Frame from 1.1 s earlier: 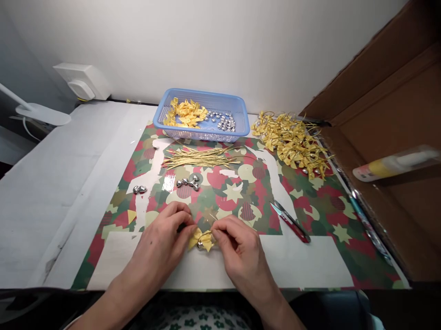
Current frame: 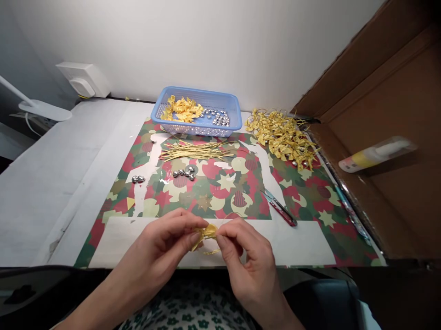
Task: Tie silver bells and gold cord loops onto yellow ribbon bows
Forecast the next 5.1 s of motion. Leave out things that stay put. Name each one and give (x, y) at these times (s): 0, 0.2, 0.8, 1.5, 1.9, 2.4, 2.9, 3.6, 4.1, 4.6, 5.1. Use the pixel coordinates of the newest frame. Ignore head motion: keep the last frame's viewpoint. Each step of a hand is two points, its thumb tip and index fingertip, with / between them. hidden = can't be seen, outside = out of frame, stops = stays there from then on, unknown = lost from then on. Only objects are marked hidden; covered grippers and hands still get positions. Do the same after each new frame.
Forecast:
yellow ribbon bow with silver bell and gold cord loop: (207, 234) (206, 239) (210, 241) (206, 238) (203, 241) (201, 239) (201, 242) (197, 256) (197, 257) (202, 256) (201, 257)
thin sewing needle with thread: hidden hidden hidden hidden (230, 225) hidden hidden (215, 230) stops
left hand: (200, 230)/(211, 232) (201, 233)/(204, 218) (201, 246)/(212, 247) (199, 240)/(205, 246) (200, 247)/(200, 245) (195, 242)/(194, 237) (200, 246)/(200, 246) (203, 256)/(213, 254) (196, 256)/(207, 264) (194, 253)/(204, 267) (193, 254)/(203, 268)
right hand: (222, 234)/(215, 247) (225, 242)/(217, 256) (222, 246)/(212, 259) (218, 244)/(208, 256) (245, 233)/(229, 228) (228, 253)/(213, 258) (214, 248)/(203, 254) (214, 247)/(205, 262) (216, 252)/(201, 256) (220, 249)/(205, 253) (220, 249)/(202, 256)

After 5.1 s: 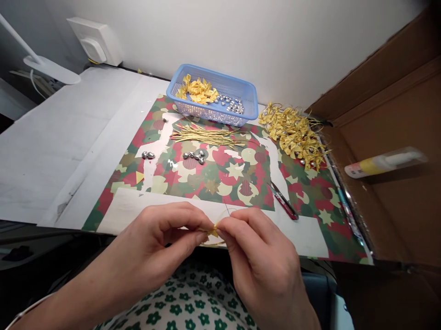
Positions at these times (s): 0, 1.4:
right hand: (234, 227)/(216, 231) (229, 233)/(218, 248)

